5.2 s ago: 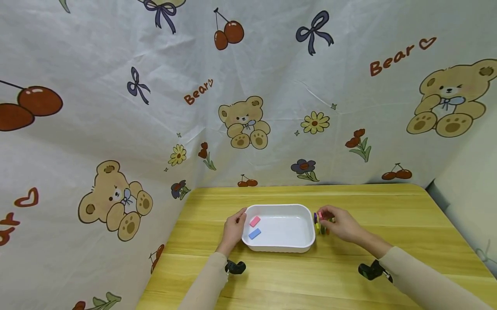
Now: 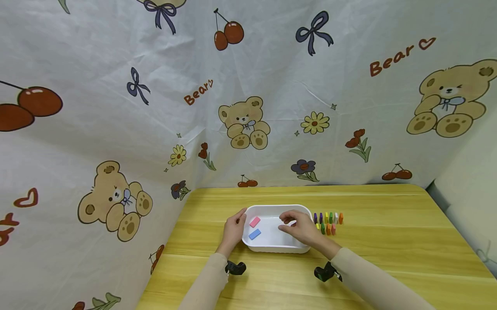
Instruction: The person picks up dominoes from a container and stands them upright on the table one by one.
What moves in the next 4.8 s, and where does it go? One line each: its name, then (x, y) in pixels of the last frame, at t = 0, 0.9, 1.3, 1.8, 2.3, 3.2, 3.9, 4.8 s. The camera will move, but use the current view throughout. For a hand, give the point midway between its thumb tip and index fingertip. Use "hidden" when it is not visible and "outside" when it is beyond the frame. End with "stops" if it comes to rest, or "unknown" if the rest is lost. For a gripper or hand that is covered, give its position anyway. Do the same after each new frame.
right hand: (283, 225) (266, 225) (259, 228) (255, 232) (255, 234) (256, 238) (257, 235) (258, 234)

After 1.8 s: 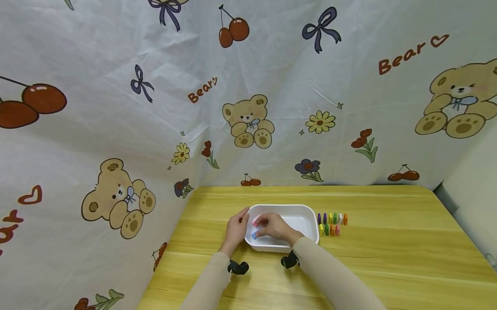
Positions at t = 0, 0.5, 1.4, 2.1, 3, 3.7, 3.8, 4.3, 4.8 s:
blue domino: (256, 234) (257, 234) (258, 235) (259, 233) (261, 230) (271, 230) (274, 230) (283, 230) (294, 227)
right hand: (258, 232) (258, 234) (259, 238) (260, 235) (261, 234) (273, 234) (276, 234) (286, 234) (296, 232)

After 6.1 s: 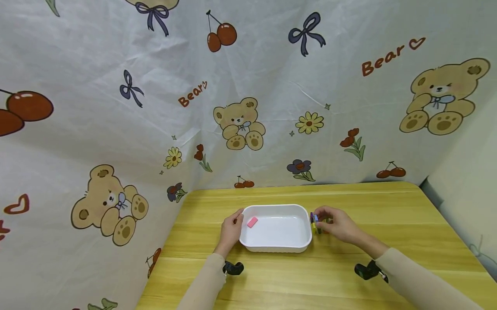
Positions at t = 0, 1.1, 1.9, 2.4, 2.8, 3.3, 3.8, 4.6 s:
blue domino: (315, 218) (334, 220) (336, 226) stops
right hand: (318, 221) (336, 222) (339, 229) (338, 229) (338, 229) (339, 228) (336, 222) (299, 224)

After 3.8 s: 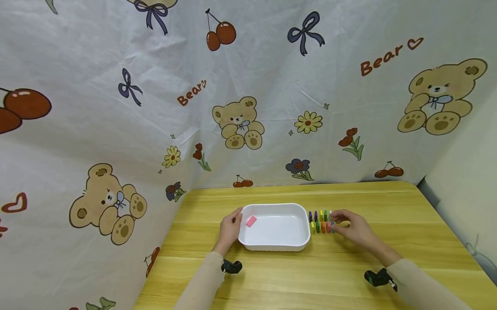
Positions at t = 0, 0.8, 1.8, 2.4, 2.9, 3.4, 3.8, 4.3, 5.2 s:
right hand: (335, 222) (298, 223) (269, 224) (261, 223) (256, 222) (252, 222) (253, 225) (254, 229) (255, 232)

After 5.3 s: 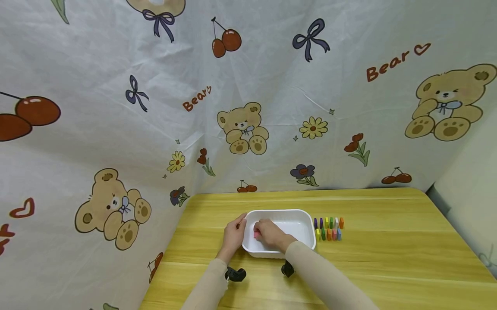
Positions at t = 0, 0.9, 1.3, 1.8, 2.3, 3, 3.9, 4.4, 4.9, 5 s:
pink domino: (257, 235) (258, 235) (266, 236) (277, 234) (289, 231) (302, 231) (328, 229) (342, 225) stops
right hand: (259, 237) (259, 238) (267, 240) (280, 239) (291, 235) (304, 234) (330, 233) (344, 229) (349, 230) (348, 231)

